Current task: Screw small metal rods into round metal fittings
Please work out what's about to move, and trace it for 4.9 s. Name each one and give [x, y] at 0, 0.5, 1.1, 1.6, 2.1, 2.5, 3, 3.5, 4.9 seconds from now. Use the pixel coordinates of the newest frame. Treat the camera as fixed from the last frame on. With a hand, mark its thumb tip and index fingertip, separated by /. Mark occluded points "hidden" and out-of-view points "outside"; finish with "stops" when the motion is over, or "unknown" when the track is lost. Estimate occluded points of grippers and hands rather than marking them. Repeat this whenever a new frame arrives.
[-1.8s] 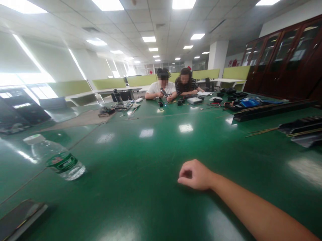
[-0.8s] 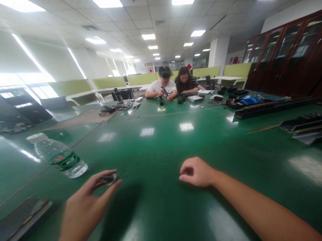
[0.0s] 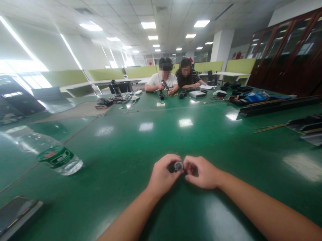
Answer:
right hand: [189, 179]/[187, 173] [188, 179]/[187, 174] [188, 179]/[188, 174] [190, 168]/[184, 162] [192, 168]/[184, 160] [190, 168]/[183, 163] [187, 170]/[184, 166] [186, 170]/[184, 169] [188, 170]/[186, 169]

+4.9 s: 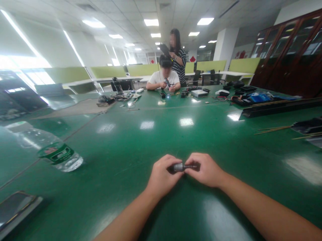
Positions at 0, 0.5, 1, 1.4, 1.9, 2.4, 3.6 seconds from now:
round metal fitting with rod: [180, 167] [179, 166] [178, 164] [176, 163] [174, 162] stops
left hand: [183, 170]/[183, 164] [181, 169]/[182, 163] [180, 167]/[181, 162] [177, 167]/[178, 160] [176, 166]/[177, 159] [175, 166]/[176, 159] [174, 164]/[176, 158]

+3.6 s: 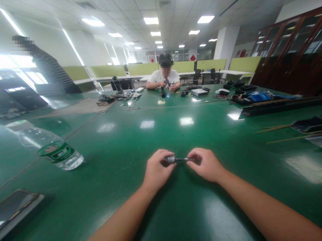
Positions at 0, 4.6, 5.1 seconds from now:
right hand: [190, 163]/[189, 162] [182, 184]/[183, 182] [182, 185]/[183, 183]

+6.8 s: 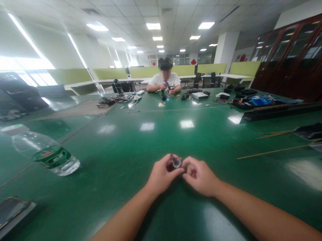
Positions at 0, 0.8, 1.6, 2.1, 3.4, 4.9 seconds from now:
right hand: [186, 177]/[182, 171] [191, 173]/[191, 171] [188, 170]/[184, 164] [185, 167]/[184, 169] [186, 168]/[184, 167] [185, 168]/[185, 166]

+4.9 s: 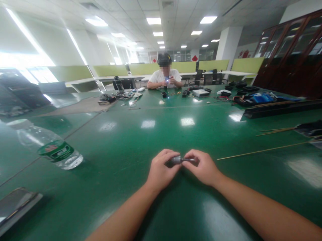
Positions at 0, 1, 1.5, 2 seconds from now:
left hand: [179, 163]/[181, 157] [178, 161]/[178, 154] [176, 161]/[177, 153] [175, 160]/[176, 152]

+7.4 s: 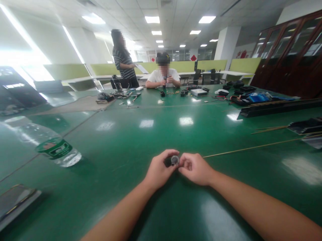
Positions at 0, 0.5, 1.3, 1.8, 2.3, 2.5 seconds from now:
right hand: [181, 171]/[181, 168] [181, 171]/[181, 169] [180, 171]/[182, 167] [181, 170]/[181, 165] [182, 167]/[180, 159] [182, 166]/[179, 160]

